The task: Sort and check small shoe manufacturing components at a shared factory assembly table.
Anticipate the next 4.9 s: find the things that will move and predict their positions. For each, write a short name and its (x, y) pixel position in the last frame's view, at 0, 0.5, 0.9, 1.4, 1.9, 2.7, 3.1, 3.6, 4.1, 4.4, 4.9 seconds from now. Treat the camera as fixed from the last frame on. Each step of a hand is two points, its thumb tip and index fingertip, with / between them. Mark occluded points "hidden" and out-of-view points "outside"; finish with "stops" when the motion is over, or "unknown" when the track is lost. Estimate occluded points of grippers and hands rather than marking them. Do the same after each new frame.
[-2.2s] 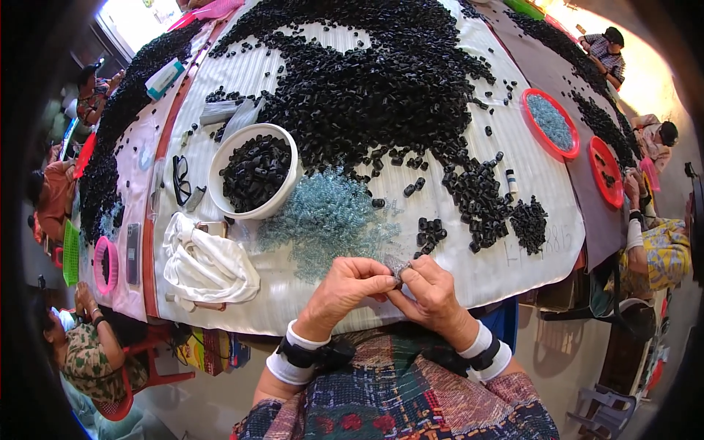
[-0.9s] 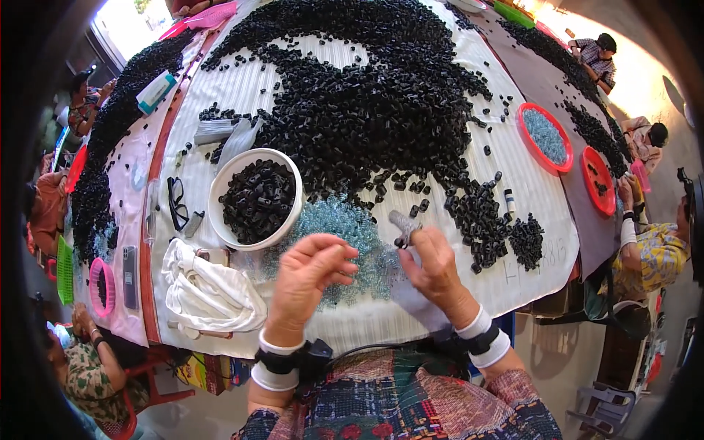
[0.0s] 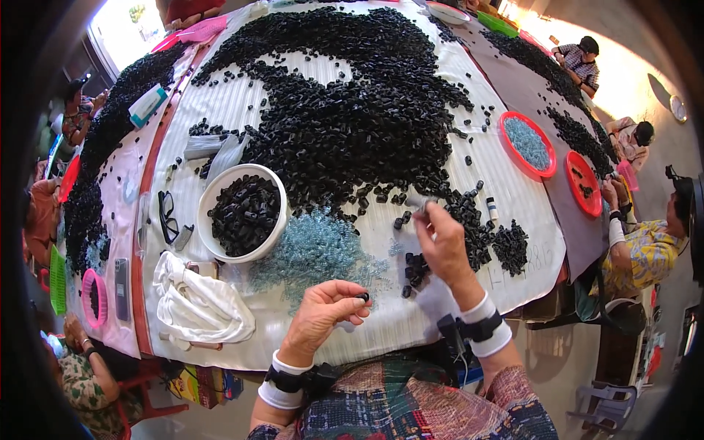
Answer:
small black plastic cap: (364, 297) (358, 293) (363, 295) (369, 283) (386, 286) (387, 289) (385, 289) (384, 286) (375, 285) (365, 282) (369, 279)
left hand: (359, 300)/(362, 291) (352, 298)/(355, 289) (356, 300)/(359, 292) (361, 288)/(365, 279) (382, 293)/(384, 281) (384, 298)/(382, 284) (383, 298)/(382, 284) (381, 294)/(380, 282) (372, 292)/(373, 282) (362, 289)/(362, 279) (365, 286)/(366, 275)
right hand: (419, 221)/(419, 210) (416, 222)/(410, 213) (402, 237)/(399, 229) (402, 246)/(400, 225) (397, 281)/(404, 255) (398, 288)/(399, 273) (394, 288)/(393, 274) (399, 289)/(398, 272) (431, 210)/(427, 199) (419, 208)/(410, 194) (404, 232)/(399, 216)

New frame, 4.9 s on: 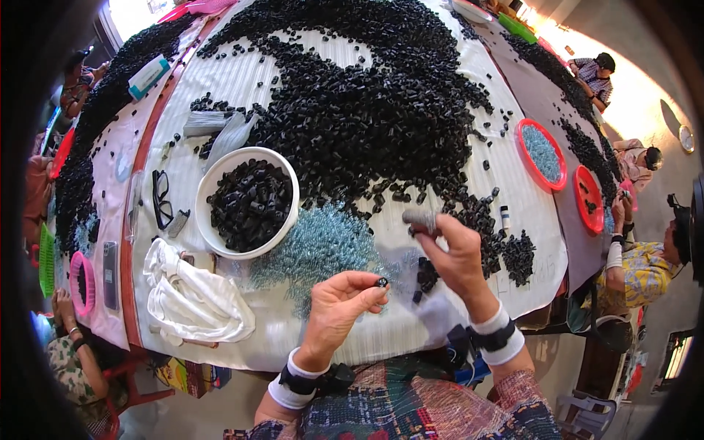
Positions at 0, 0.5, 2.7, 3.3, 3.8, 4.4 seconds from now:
small black plastic cap: (382, 283) (398, 296) (398, 310) (399, 308) (400, 304) (404, 313)
left hand: (377, 290)/(378, 279) (395, 306)/(394, 291) (393, 305)/(397, 304) (394, 304)/(396, 302) (394, 304)/(399, 302) (399, 315)/(401, 314)
right hand: (421, 236)/(417, 219) (413, 295)/(416, 288) (389, 317)/(407, 306) (390, 314)/(411, 309) (391, 314)/(414, 304) (396, 318)/(414, 311)

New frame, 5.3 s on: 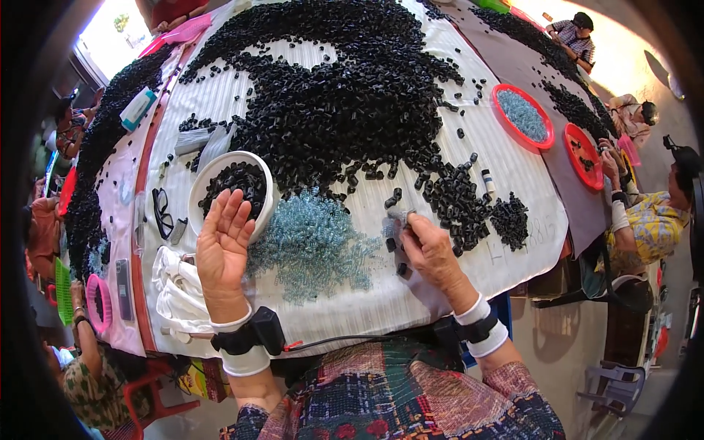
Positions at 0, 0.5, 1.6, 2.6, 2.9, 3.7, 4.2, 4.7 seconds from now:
small black plastic cap: hidden hidden (364, 227) (348, 275) (348, 276) (362, 270) (367, 275) (368, 275)
left hand: (213, 207)/(225, 191) (249, 234)/(258, 219) (332, 268)/(340, 259) (343, 279)/(347, 269) (344, 281)/(346, 271) (360, 275)/(360, 266) (369, 282)/(365, 269) (366, 283)/(366, 269)
right hand: (404, 235)/(404, 223) (424, 213)/(422, 200) (369, 231)/(368, 213) (420, 226)/(420, 212) (392, 233)/(386, 218) (389, 257)/(383, 246) (384, 282)/(373, 265) (380, 274)/(377, 261)

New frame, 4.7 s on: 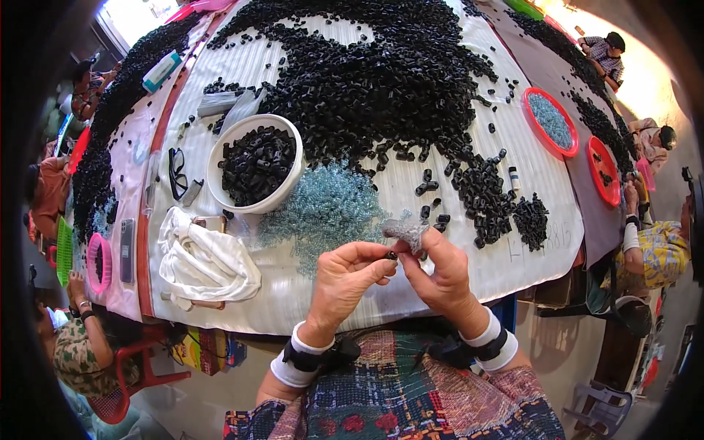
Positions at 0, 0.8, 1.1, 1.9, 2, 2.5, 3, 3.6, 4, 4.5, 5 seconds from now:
small black plastic cap: (392, 255) (389, 250) (381, 254) (371, 251) (373, 252) (376, 256) (369, 252) (388, 249) (396, 257) stops
left hand: (389, 263)/(389, 250) (387, 257)/(387, 246) (378, 260)/(379, 249) (365, 257)/(368, 247) (368, 259)/(370, 249) (372, 263)/(373, 254) (363, 258)/(365, 249) (382, 255)/(384, 245) (393, 266)/(392, 252) stops
right hand: (404, 256)/(404, 241) (405, 250)/(405, 228) (401, 258)/(400, 240) (417, 178)/(410, 164) (425, 191)/(417, 176) (439, 185)/(433, 174) (413, 175)/(405, 164) (408, 237)/(401, 216) (409, 254)/(411, 234) (406, 258)/(408, 241) (408, 258)/(411, 246)

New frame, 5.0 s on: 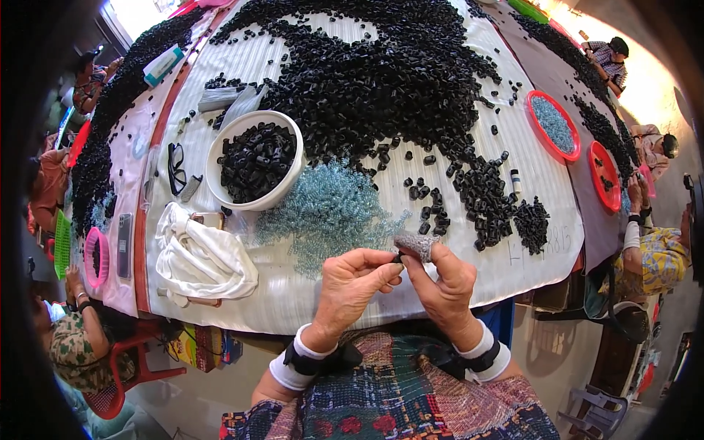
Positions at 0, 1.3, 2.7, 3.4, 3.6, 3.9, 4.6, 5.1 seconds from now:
small black plastic cap: (397, 260) (393, 265) (379, 253) hidden hidden hidden hidden hidden
small black plastic cap: hidden hidden hidden hidden hidden (402, 235) (373, 242) (374, 245)
left hand: (395, 266)/(395, 257) (385, 261)/(390, 260) (372, 257)/(378, 255) (236, 169)/(239, 164) (288, 198)/(290, 188) (383, 242)/(385, 230) (366, 246)/(372, 238) (368, 250)/(372, 242)
right hand: (407, 259)/(411, 247) (384, 273)/(399, 257) (396, 268)/(402, 242) (435, 216)/(425, 202) (431, 216)/(425, 202) (414, 241)/(412, 209) (445, 221)/(447, 207) (421, 219)/(417, 205)

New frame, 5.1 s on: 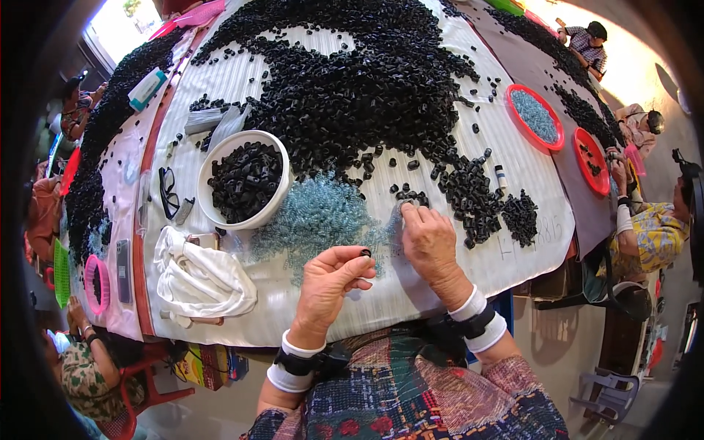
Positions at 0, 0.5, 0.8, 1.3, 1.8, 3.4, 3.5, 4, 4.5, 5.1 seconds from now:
small black plastic cap: (365, 253) (376, 256) (376, 257) (379, 262) (388, 272) (391, 268) (389, 267) (379, 265) (370, 263) (383, 271)
left hand: (360, 259)/(363, 250) (373, 263)/(373, 255) (372, 263)/(372, 256) (377, 269)/(377, 260) (386, 280)/(385, 269) stops
right hand: (410, 224)/(405, 210) (414, 227)/(403, 213) (415, 229)/(404, 217) (412, 226)/(403, 210) (398, 267)/(398, 241) (425, 247)/(422, 234) (432, 208)/(429, 197) (398, 187)/(398, 179) (394, 194)/(391, 186) (397, 268)/(403, 261)

